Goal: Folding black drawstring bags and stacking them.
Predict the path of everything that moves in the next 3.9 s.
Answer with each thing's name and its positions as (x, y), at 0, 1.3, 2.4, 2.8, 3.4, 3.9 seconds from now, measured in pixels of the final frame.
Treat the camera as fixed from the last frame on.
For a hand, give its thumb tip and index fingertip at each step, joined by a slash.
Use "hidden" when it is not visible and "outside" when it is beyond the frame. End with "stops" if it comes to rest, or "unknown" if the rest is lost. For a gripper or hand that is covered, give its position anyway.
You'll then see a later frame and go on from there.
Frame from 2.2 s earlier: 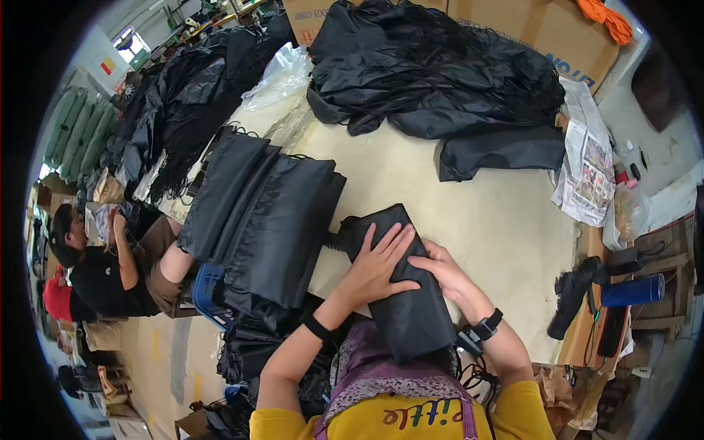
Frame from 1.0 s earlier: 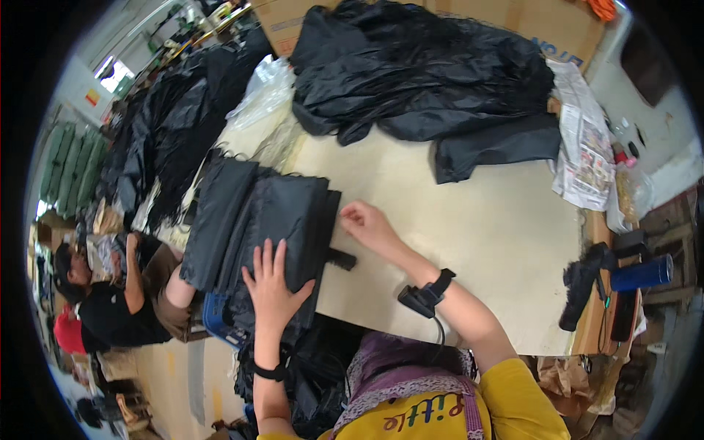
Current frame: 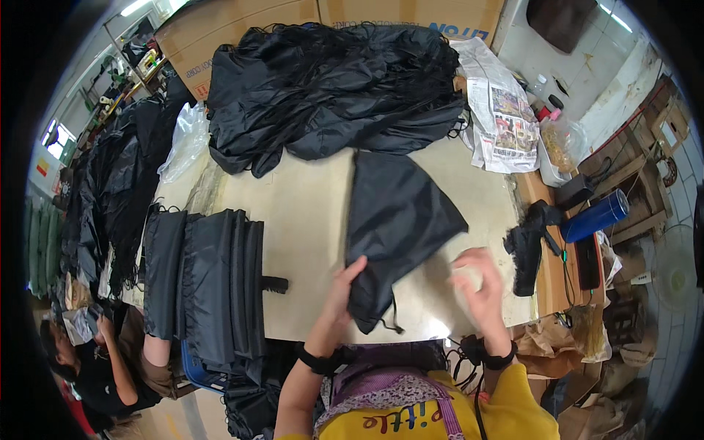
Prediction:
black drawstring bag: (396, 225) (449, 281) (583, 302) (579, 300) (438, 258) (373, 213)
left hand: (364, 255)/(375, 257) (454, 367)/(446, 326) (460, 242)/(459, 179) (408, 348)/(445, 312) (403, 241)/(408, 181) (270, 116)/(285, 117)
right hand: (440, 292)/(441, 283) (427, 248)/(438, 236) (662, 383)/(662, 384) (642, 301)/(642, 293) (487, 175)/(466, 168) (474, 142)/(456, 137)

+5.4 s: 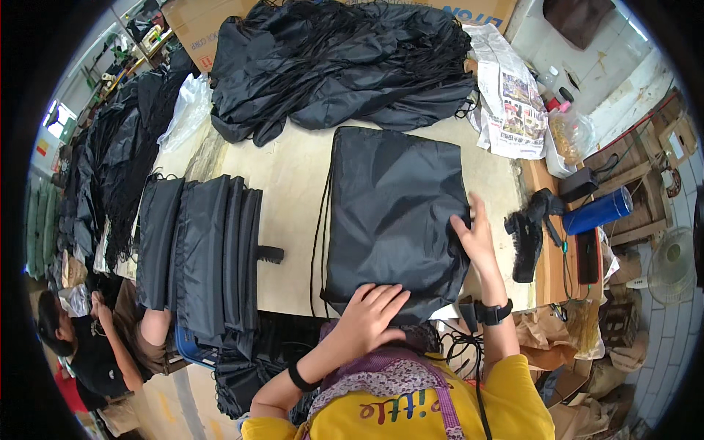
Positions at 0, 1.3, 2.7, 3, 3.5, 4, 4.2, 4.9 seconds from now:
black drawstring bag: (396, 220) (385, 219) (401, 220) (400, 229) (401, 231) (403, 233) (402, 234) (395, 220)
left hand: (405, 329)/(405, 296) (388, 321)/(393, 306) (389, 263)/(408, 243) (333, 238)/(347, 205) (378, 240)/(392, 219) (386, 265)/(394, 226) (321, 276)/(348, 250) (341, 236)/(329, 230)
right hand: (457, 217)/(466, 197) (497, 198)/(496, 184) (421, 263)/(420, 234) (424, 260)/(423, 229) (480, 279)/(458, 267) (440, 275)/(424, 264) (481, 282)/(462, 266) (437, 261)/(451, 243)

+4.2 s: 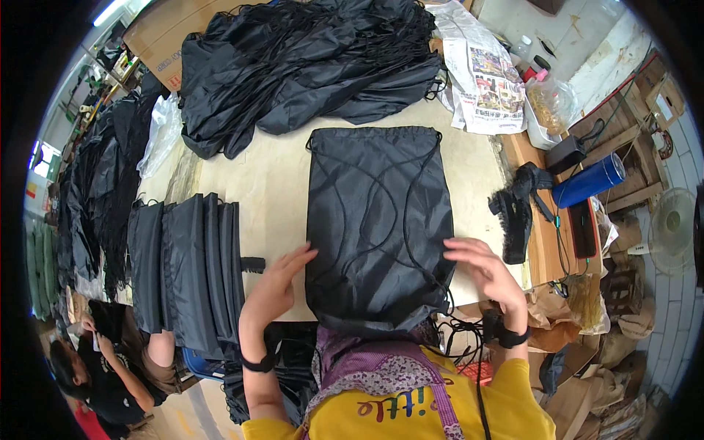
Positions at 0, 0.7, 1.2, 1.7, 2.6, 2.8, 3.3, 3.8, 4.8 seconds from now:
black drawstring bag: (378, 229) (370, 214) (370, 211) (370, 212) (360, 224) (332, 246) (335, 262) (344, 274) (199, 266)
left hand: (303, 281)/(325, 252) (317, 239)/(306, 234) (320, 233)/(307, 247) (335, 252)/(318, 230) (389, 275)/(358, 234) (382, 278)/(359, 241) (286, 266)/(259, 257) (345, 271)/(314, 233) (203, 292)/(191, 269)
right hand: (468, 268)/(446, 254) (420, 251)/(433, 230) (418, 227)/(431, 221) (392, 216)/(403, 224) (414, 201)/(410, 194) (404, 282)/(360, 269) (403, 301)/(358, 299) (345, 245)/(338, 238) (205, 237)/(212, 239)

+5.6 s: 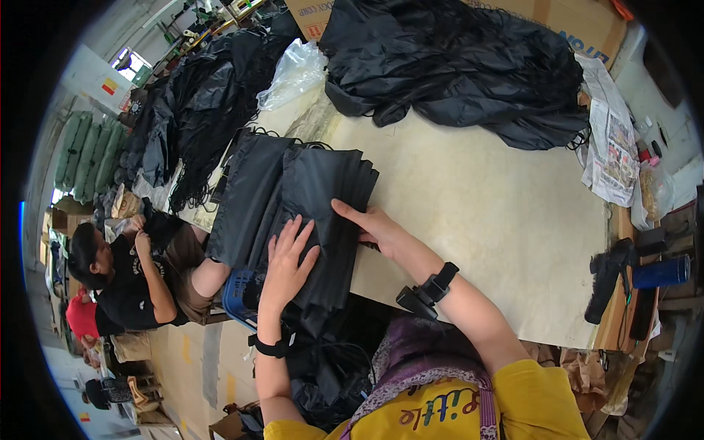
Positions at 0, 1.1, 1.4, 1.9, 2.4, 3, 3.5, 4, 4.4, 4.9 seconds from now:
stack of folded black bags: (295, 217) (226, 185) (261, 201) (268, 202) (270, 204) (272, 203) (333, 225) (435, 252) stops
black fabric tie strip: (370, 236) (370, 236) (370, 236) (320, 220) (312, 241) (307, 247) (384, 262) (377, 260) (371, 259) (381, 238)
left hand: (316, 251)/(311, 224) (126, 228)/(115, 212) (246, 188)/(246, 164) (268, 204)/(262, 177) (268, 204)/(263, 177) (272, 205)/(267, 180) (341, 234)/(330, 208) (377, 268)/(381, 256) (354, 253)/(355, 251) (372, 234)/(378, 234)
right hand: (332, 207)/(347, 216) (236, 155)/(247, 141) (267, 182)/(280, 168) (316, 212)/(330, 203) (297, 205)/(304, 207) (276, 196)/(301, 196) (345, 215)/(354, 200) (457, 245)/(460, 224) (457, 245)/(459, 224) (451, 248)/(452, 229)

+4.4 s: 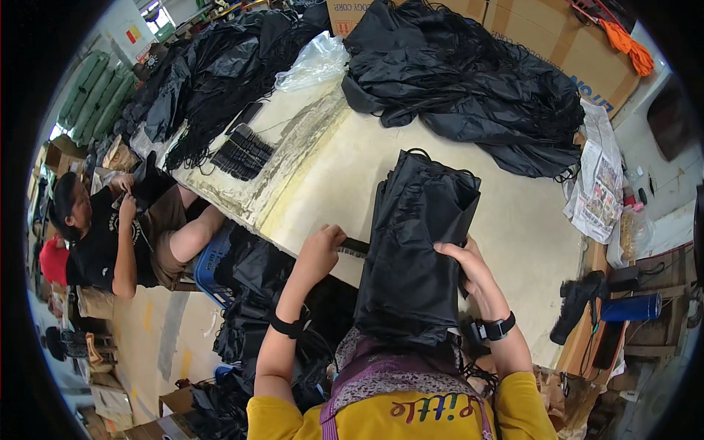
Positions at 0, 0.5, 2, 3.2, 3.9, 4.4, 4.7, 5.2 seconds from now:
stack of folded black bags: (416, 247) (412, 248) (406, 248) (399, 252) (402, 255) (402, 255) (403, 256) (404, 263)
black fabric tie strip: (353, 247) (369, 225) (392, 238) (416, 254) (433, 266) (432, 273) stops
left hand: (339, 239)/(340, 237) (362, 218)/(368, 220) (374, 236)/(385, 232) (415, 254)/(427, 249) (425, 255)/(437, 257) (428, 258)/(436, 260) (433, 270)/(437, 264) (434, 280)/(437, 271)
right hand: (438, 245)/(441, 230) (431, 247)/(433, 233) (420, 249)/(432, 236) (417, 252)/(429, 237) (435, 268)/(428, 253) (443, 283)/(449, 281) (440, 284)/(447, 285) (441, 268)/(440, 265)

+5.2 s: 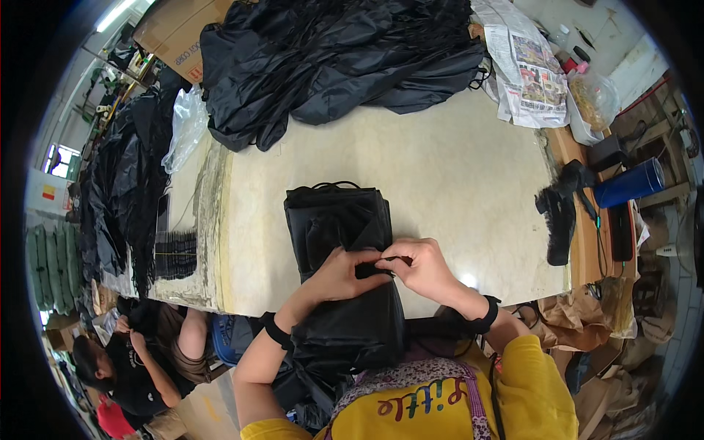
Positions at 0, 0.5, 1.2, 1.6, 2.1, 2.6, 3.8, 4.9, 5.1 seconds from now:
stack of folded black bags: (345, 277) (347, 276) (345, 275) (344, 276) (343, 279) (341, 279) (376, 276) (364, 273) (364, 278)
black fabric tie strip: (385, 264) (389, 267) (390, 271) (385, 263) (370, 262) (381, 267) (402, 286) (373, 265) (370, 271)
left hand: (385, 277)/(385, 264) (384, 260)/(386, 262) (380, 270)/(385, 265) (369, 281)/(382, 272) (361, 285)/(370, 281) (362, 281)/(372, 276) (374, 307)/(371, 296) (346, 267)/(355, 275) (338, 264)/(353, 269)
right hand: (384, 263)/(382, 261) (394, 266)/(401, 261) (397, 276)/(396, 275) (388, 267)/(381, 258) (387, 269)/(370, 262) (385, 272)/(386, 264) (437, 282)/(431, 283) (387, 266)/(391, 267) (385, 269)/(390, 275)

